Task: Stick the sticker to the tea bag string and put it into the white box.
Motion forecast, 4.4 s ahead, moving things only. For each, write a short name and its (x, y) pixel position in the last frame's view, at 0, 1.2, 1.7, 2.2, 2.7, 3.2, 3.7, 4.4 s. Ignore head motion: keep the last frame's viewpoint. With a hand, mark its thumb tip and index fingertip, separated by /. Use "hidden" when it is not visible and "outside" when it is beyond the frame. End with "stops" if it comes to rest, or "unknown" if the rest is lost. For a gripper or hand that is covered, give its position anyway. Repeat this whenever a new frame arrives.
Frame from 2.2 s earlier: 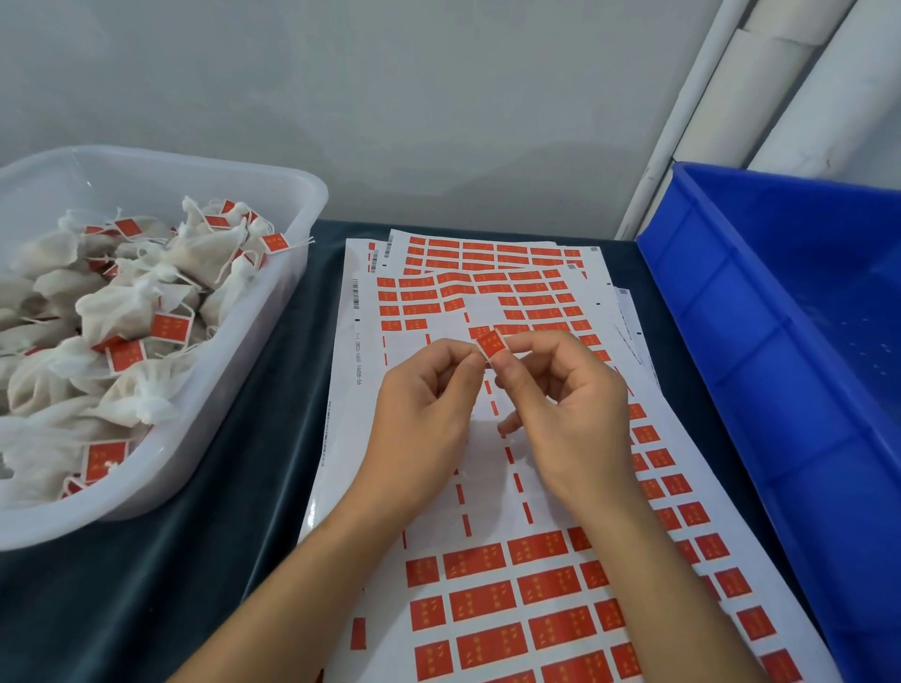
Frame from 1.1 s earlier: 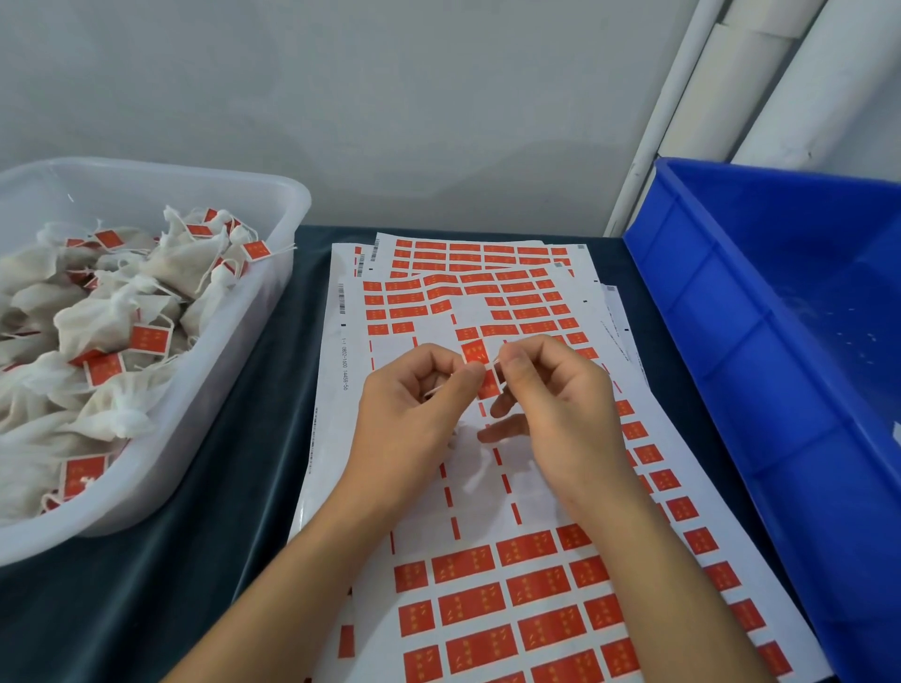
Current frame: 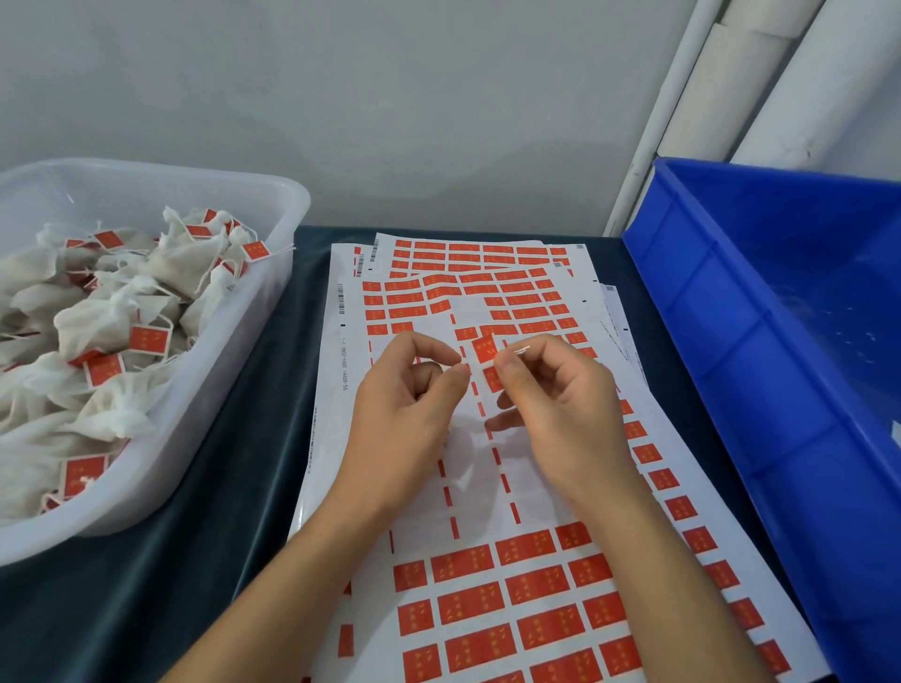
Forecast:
red sticker tag: (490, 362) (494, 375) (489, 381) (490, 381) (491, 382) (478, 381) (491, 393) (482, 394)
white tea bag with string: hidden (429, 414) (430, 450) (429, 455) (430, 456) (424, 458) (431, 458) (434, 457)
left hand: (462, 362)/(462, 363) (486, 366)/(483, 375) (475, 372)/(482, 379) (477, 368)/(484, 377) (479, 371)/(483, 380) (463, 374)/(471, 386) (473, 376)/(480, 392) (464, 376)/(474, 392)
right hand: (500, 353)/(492, 365) (506, 347)/(496, 351) (505, 349)/(496, 354) (502, 351)/(496, 354) (504, 351)/(497, 352) (483, 380)/(479, 348) (494, 368)/(483, 371) (487, 371)/(475, 375)

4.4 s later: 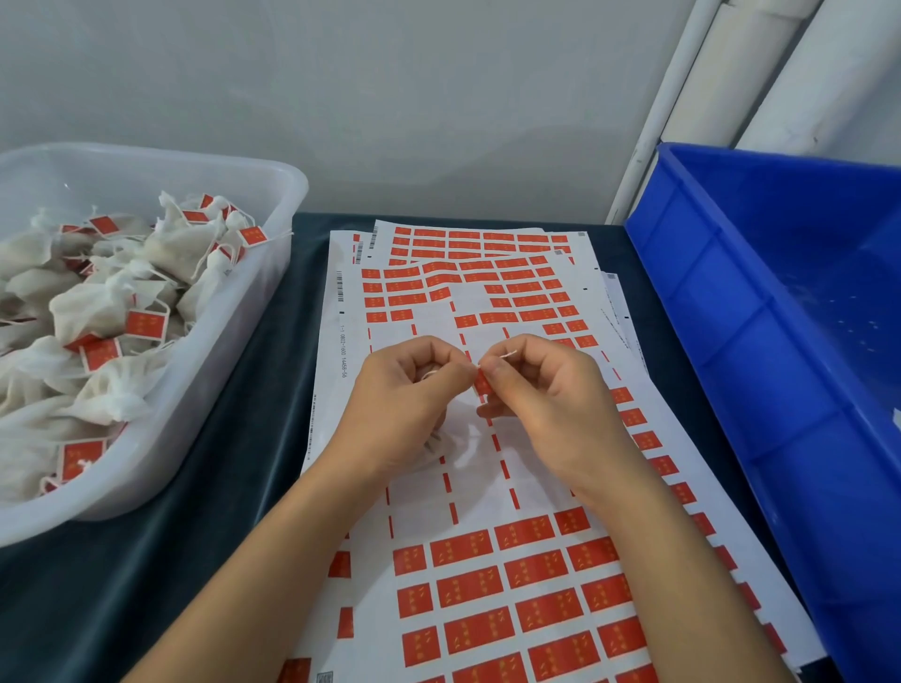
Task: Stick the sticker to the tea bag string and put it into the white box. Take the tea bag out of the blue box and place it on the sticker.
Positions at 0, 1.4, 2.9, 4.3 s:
white tea bag with string: (434, 444) (448, 440) (457, 439) (144, 266)
left hand: (464, 362)/(474, 378) (477, 363)/(480, 385) (468, 359)/(476, 368) (137, 229)/(150, 228)
right hand: (487, 357)/(475, 361) (493, 358)/(485, 353) (483, 366)/(481, 365) (158, 286)/(146, 258)

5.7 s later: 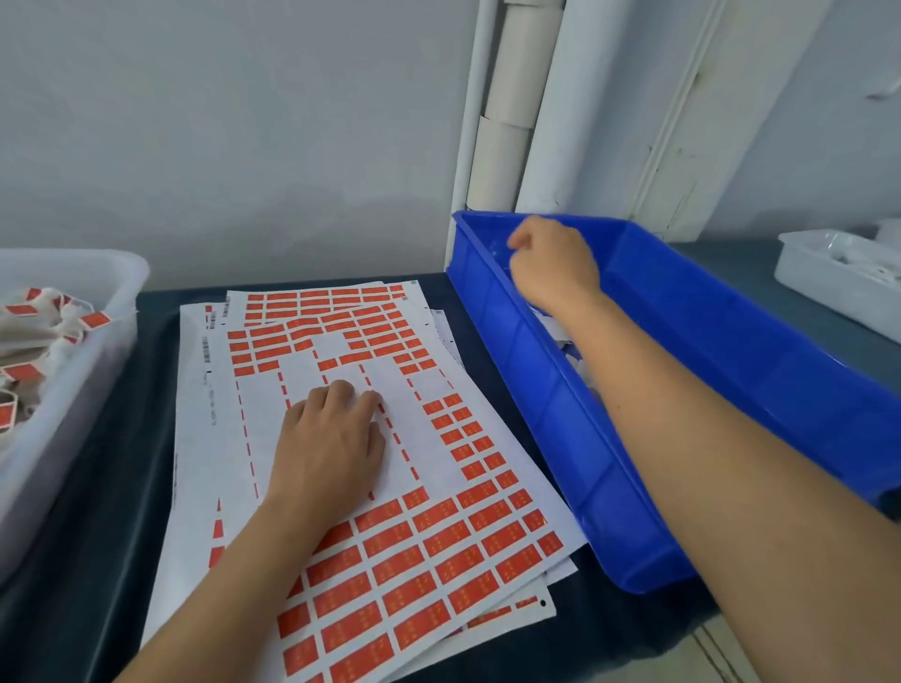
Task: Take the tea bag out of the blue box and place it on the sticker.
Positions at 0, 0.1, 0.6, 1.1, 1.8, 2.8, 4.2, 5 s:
white tea bag with string: hidden hidden hidden (541, 285) (344, 394) (325, 395) (326, 398) (336, 418)
left hand: (383, 421)/(374, 397) (384, 421)/(374, 397) (384, 422)/(373, 397) (382, 420)/(374, 393) (343, 379)/(313, 342) (303, 370)/(320, 376) (342, 382)/(331, 386) (356, 398)/(359, 411)
right hand: (536, 257)/(517, 260) (550, 275)/(543, 294) (559, 281)/(551, 314) (557, 279)/(551, 275) (347, 365)/(329, 359) (320, 392)/(333, 361) (352, 364)/(346, 358) (403, 347)/(406, 356)

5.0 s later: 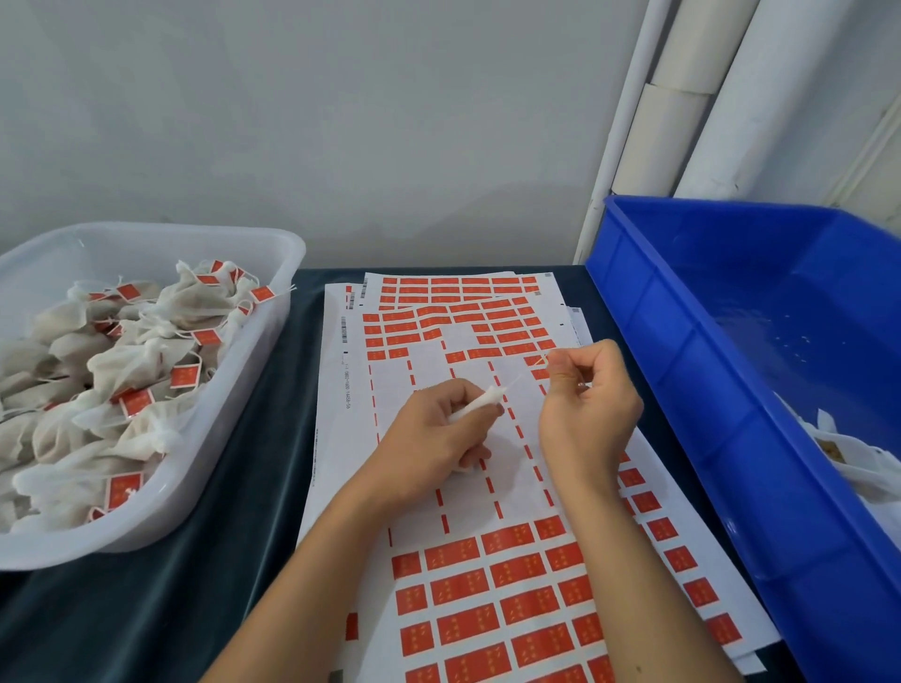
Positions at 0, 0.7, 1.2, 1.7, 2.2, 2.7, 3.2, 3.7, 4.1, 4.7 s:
white tea bag with string: (472, 420) (464, 399) (482, 404) (449, 390) (468, 410) (476, 409) (487, 422) (480, 412) (455, 392) (461, 397)
left hand: (494, 401)/(496, 414) (481, 377)/(488, 411) (484, 391)/(499, 417) (453, 361)/(471, 363) (475, 378)/(493, 412) (495, 401)/(501, 411) (505, 413)/(504, 416) (496, 401)/(500, 400) (462, 377)/(468, 384) (475, 372)/(487, 399)
right hand: (551, 349)/(558, 360) (489, 366)/(483, 356) (510, 358)/(510, 364) (489, 371)/(485, 379) (488, 375)/(486, 381) (495, 364)/(490, 380) (498, 370)/(491, 390) (496, 369)/(487, 386) (475, 385)/(471, 390) (482, 377)/(482, 372)

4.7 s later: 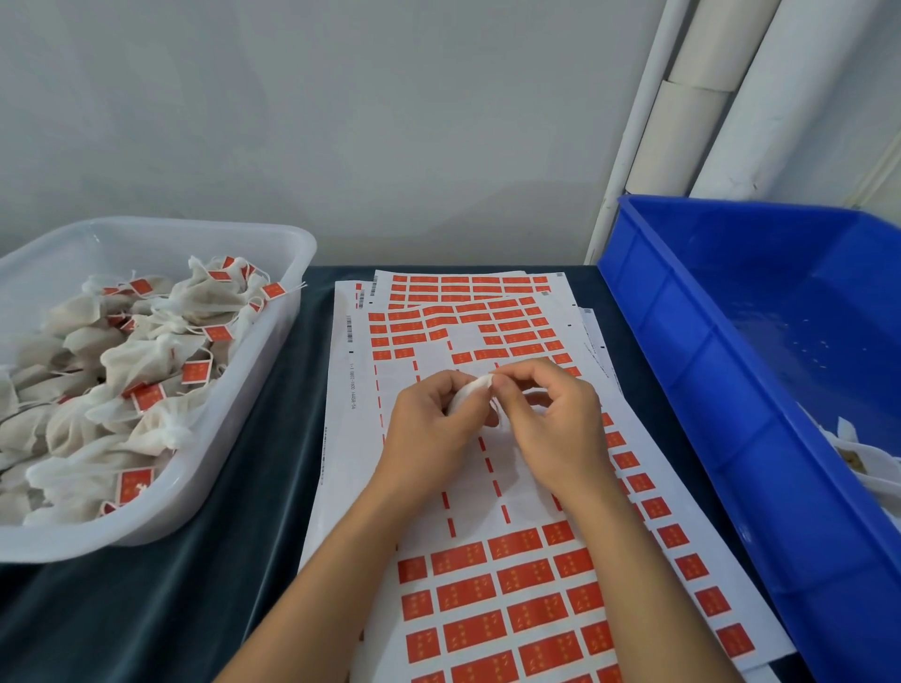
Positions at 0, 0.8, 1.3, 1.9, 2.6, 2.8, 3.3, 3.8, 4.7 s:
white tea bag with string: (472, 397) (467, 398) (473, 401) (476, 417) (476, 418) (469, 422) stops
left hand: (486, 372)/(498, 400) (471, 368)/(494, 383) (484, 384)/(499, 404) (474, 374)/(484, 369) (479, 387)/(490, 413) (480, 385)/(502, 403) (477, 389)/(503, 400) (482, 391)/(504, 405) (485, 382)/(497, 406)
right hand: (493, 377)/(494, 372) (484, 392)/(482, 372) (490, 400)/(493, 392) (495, 379)/(499, 386) (516, 375)/(527, 375) (520, 372)/(518, 379) (530, 371)/(512, 351) (518, 376)/(500, 361) (513, 364)/(495, 372)

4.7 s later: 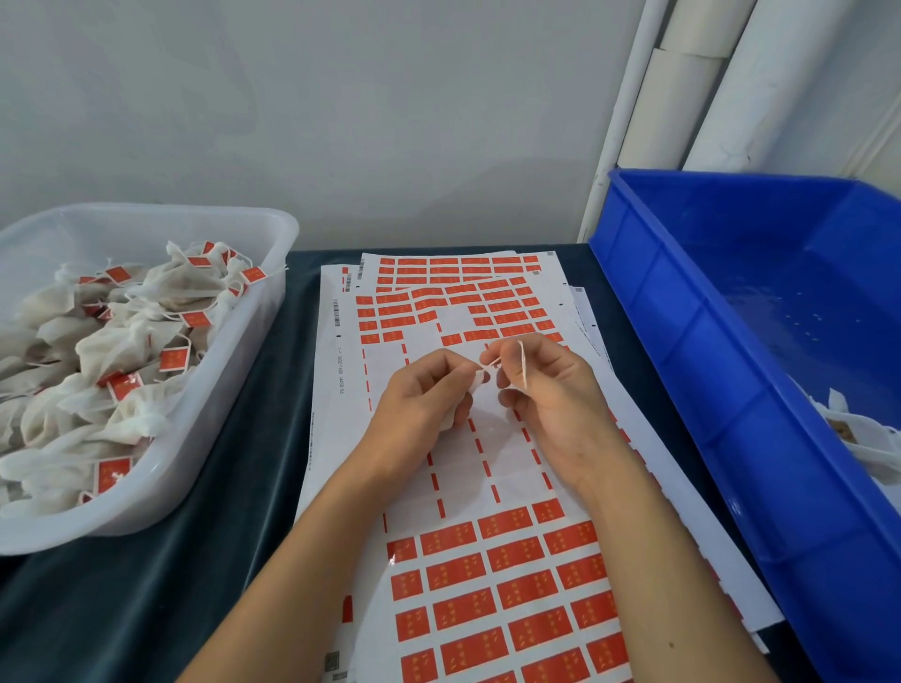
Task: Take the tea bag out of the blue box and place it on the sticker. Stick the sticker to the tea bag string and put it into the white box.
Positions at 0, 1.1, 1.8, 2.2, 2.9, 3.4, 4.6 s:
sheet of red stickers: (477, 452) (477, 452) (475, 452) (466, 439) stops
left hand: (472, 362)/(485, 387) (478, 363)/(489, 376) (465, 372)/(480, 386) (447, 344)/(453, 356) (452, 351)/(458, 360) stops
right hand: (499, 343)/(481, 352) (545, 352)/(560, 341) (518, 356)/(550, 346) (503, 355)/(545, 335) (520, 343)/(551, 346) (526, 342)/(544, 350) (542, 334)/(547, 356)

